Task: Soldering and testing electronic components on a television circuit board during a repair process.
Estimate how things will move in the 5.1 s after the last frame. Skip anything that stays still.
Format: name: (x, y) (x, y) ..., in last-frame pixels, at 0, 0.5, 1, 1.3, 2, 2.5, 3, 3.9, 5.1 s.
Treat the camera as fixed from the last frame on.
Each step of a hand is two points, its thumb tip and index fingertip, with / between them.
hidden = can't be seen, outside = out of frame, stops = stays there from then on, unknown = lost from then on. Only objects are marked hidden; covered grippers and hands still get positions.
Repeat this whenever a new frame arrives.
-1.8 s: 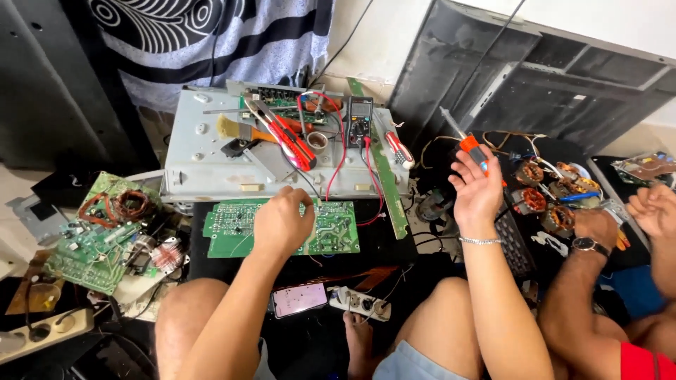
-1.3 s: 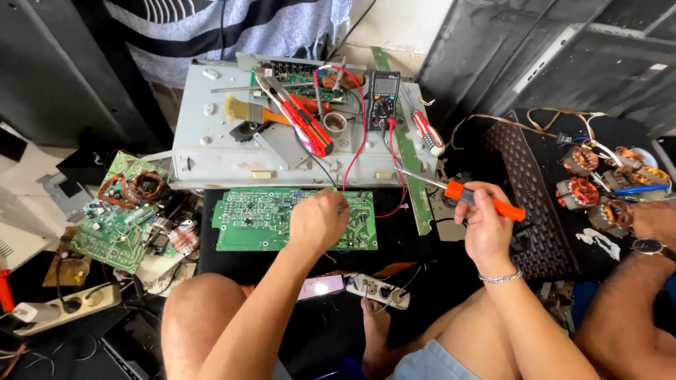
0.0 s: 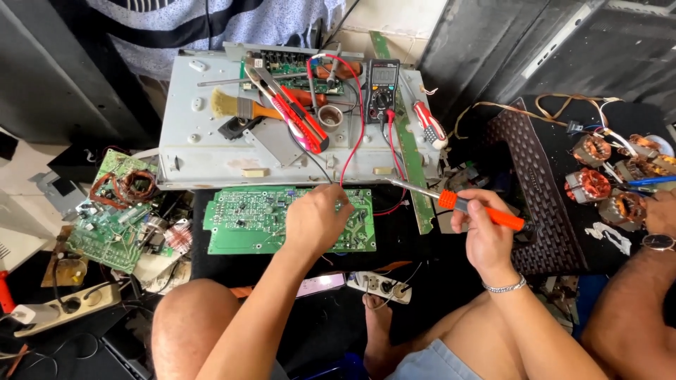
orange-handled soldering iron: (456, 203) (460, 199) (461, 205) (432, 222) (417, 229) (417, 231) (417, 232) (408, 246) (412, 237)
solder wire: (340, 206) (342, 210) (324, 198) (322, 206) (326, 211) (327, 211) (335, 222) stops
left hand: (346, 208)/(341, 204) (346, 213)/(344, 211) (338, 198)/(332, 199) (330, 206)/(326, 208) stops
right hand: (473, 201)/(462, 193) (477, 198)/(465, 190) (479, 205)/(466, 197) (443, 222)/(434, 215) (424, 230)/(417, 222) (424, 231)/(418, 224) (424, 233)/(418, 226) (410, 253)/(405, 244) (417, 240)/(412, 230)

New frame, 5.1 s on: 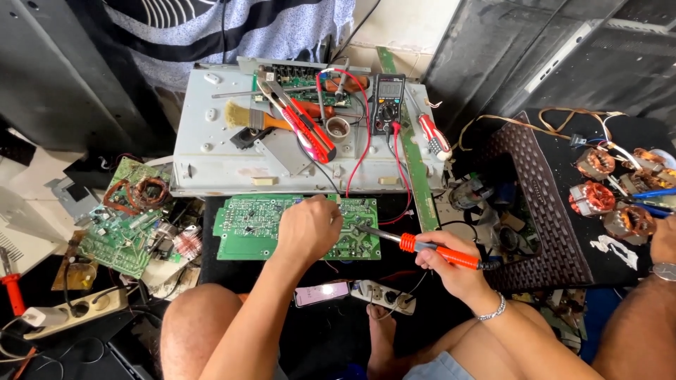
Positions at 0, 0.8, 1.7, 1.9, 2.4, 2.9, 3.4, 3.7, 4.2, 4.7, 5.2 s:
orange-handled soldering iron: (416, 245) (416, 246) (416, 247) (416, 247) (416, 248) (418, 249) (422, 249) (417, 249) (414, 254) (410, 262) (415, 260)
right hand: (421, 249)/(417, 238) (418, 250)/(415, 239) (419, 253)/(415, 243) (419, 254)/(415, 243) (418, 254)/(415, 242) (423, 253)/(419, 242) (426, 253)/(421, 242) (422, 255)/(417, 243) (419, 261)/(413, 250) (412, 272)/(406, 263) (417, 272)/(415, 259)

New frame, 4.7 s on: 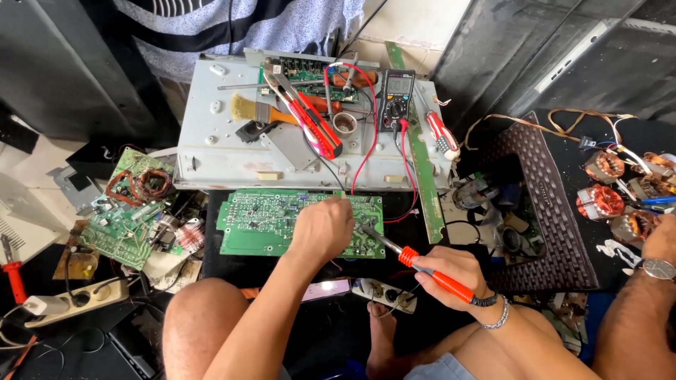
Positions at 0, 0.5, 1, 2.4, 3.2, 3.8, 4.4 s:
orange-handled soldering iron: (416, 261) (421, 259) (419, 258) (420, 260) (425, 258) stops
solder wire: hidden hidden hidden hidden hidden (359, 197) (370, 214)
left hand: (347, 218)/(341, 222) (340, 213)/(339, 212) (346, 216)/(342, 214) (344, 216)/(341, 214) (351, 215)/(346, 212) (357, 201)/(354, 197) (364, 214)/(360, 207)
right hand: (417, 271)/(412, 262) (422, 271)/(421, 258) (421, 271)/(419, 258) (423, 273)/(418, 261) (429, 271)/(425, 257) (437, 268)/(433, 255) (434, 269)/(429, 257)

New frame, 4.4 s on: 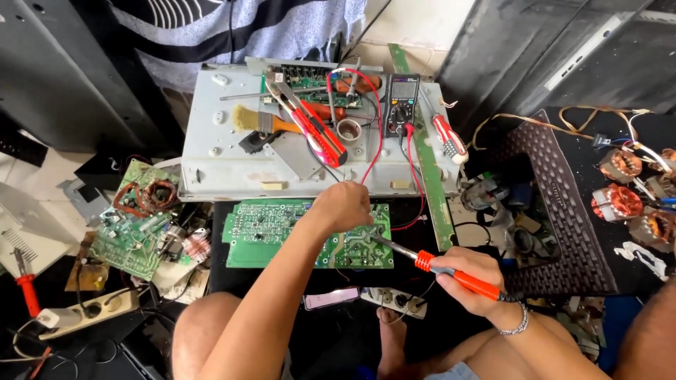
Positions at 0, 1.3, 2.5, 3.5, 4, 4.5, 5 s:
orange-handled soldering iron: (433, 264) (430, 263) (432, 264) (440, 263) (433, 278) (424, 279) (423, 279)
left hand: (366, 220)/(361, 213) (367, 226)/(362, 218) (367, 224)/(361, 216) (336, 197)/(328, 201) (355, 222)/(345, 221) (358, 224)/(347, 224) (360, 226)/(350, 226)
right hand: (438, 277)/(433, 265) (435, 277)/(430, 265) (436, 277)/(430, 264) (446, 277)/(442, 262) (438, 291)/(438, 275) (429, 291)/(429, 276) (425, 293)/(425, 276)

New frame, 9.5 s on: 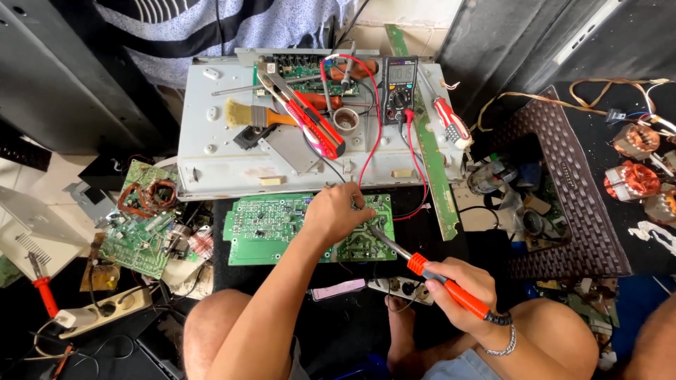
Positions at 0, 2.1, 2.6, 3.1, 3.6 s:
orange-handled soldering iron: (425, 268) (557, 193) (460, 211) (451, 213) hidden
left hand: (369, 215)/(355, 209) (402, 291)/(394, 279) unknown
right hand: (427, 281)/(427, 267) (559, 194)/(567, 190) (475, 210)/(460, 212) (485, 196)/(475, 199) (384, 140)/(339, 128)

